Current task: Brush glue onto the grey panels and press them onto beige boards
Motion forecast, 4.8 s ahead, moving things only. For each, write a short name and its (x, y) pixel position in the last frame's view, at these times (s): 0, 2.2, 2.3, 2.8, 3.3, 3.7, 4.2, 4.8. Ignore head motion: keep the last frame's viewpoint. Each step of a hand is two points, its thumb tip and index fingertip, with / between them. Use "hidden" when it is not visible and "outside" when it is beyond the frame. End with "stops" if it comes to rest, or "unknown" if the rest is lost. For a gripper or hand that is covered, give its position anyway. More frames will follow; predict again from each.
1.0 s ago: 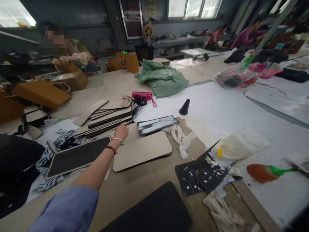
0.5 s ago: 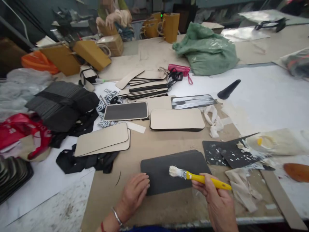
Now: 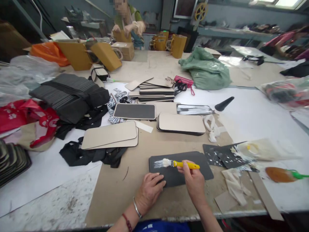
yellow-handled glue brush: (179, 164) hidden (239, 172) (174, 161) (172, 170) (170, 180) (158, 204) (205, 184)
left hand: (161, 186)/(166, 183) (157, 182)/(162, 179) (156, 183)/(161, 180) (155, 183)/(159, 181) (154, 183)/(160, 178) (144, 160)/(149, 159) (146, 159)/(149, 159) (153, 181)/(157, 173)

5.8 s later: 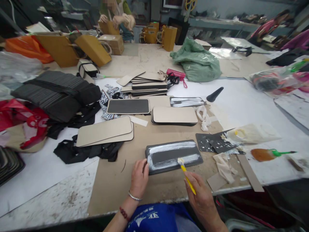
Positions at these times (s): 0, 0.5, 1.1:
yellow-handled glue brush: (186, 175) (181, 163) (198, 161)
left hand: (147, 164)/(149, 162) (147, 164)/(147, 168) (148, 166)/(148, 168)
right hand: (189, 181)/(185, 172) (187, 164)/(184, 162) (198, 165)/(194, 158)

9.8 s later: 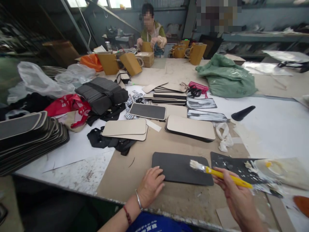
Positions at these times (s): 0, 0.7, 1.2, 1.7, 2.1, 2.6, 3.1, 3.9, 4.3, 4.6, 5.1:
yellow-handled glue brush: (220, 175) (178, 161) (225, 174) (168, 177) (210, 186) (230, 194) (182, 192) (166, 188) (167, 188) (170, 187) (175, 171)
left hand: (161, 183)/(165, 178) (159, 178)/(165, 175) (160, 177)/(165, 174) (156, 157)/(159, 160) (156, 169)/(162, 166) (157, 168)/(160, 164) (150, 170)/(154, 166) (152, 164)/(155, 158) (151, 168)/(155, 160) (153, 164)/(154, 166) (153, 165)/(153, 167)
right hand: (225, 174)/(219, 172) (183, 158)/(183, 159) (225, 171)/(225, 172) (171, 176)/(170, 176) (212, 183)/(212, 184) (232, 196)/(229, 192) (185, 197)/(180, 187) (166, 193)/(161, 185) (166, 192)/(162, 185) (170, 190)/(166, 183) (176, 169)/(174, 168)

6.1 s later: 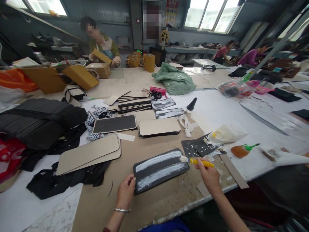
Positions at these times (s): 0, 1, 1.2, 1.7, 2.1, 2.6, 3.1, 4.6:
yellow-handled glue brush: (197, 162) (152, 176) (153, 175) (197, 167) (197, 175) (177, 181) (218, 171) (213, 129)
grey rounded panel: (161, 169) (162, 167) (162, 168) (161, 168) (161, 169) (162, 169) (161, 167) (195, 122)
left hand: (137, 178)/(137, 178) (136, 178)/(137, 178) (136, 178)/(137, 179) (137, 177)/(137, 178) (138, 178)/(137, 178) (138, 178)/(138, 179) (139, 171)/(138, 168) (166, 151)/(158, 152)
right hand: (198, 160)/(198, 160) (155, 173)/(154, 173) (154, 173)/(153, 172) (195, 165)/(196, 165) (198, 173)/(197, 173) (179, 179)/(178, 178) (216, 169)/(211, 173) (212, 117)/(210, 119)

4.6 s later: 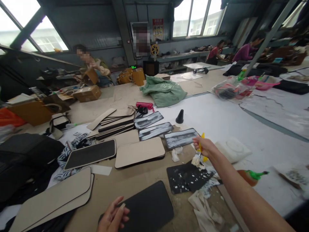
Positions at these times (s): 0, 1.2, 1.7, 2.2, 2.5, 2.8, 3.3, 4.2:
yellow-handled glue brush: (199, 151) (205, 158) (180, 177) (143, 206) (115, 228) (109, 222) (119, 228) outside
right hand: (196, 135)/(194, 138) (207, 158)/(206, 158) unknown

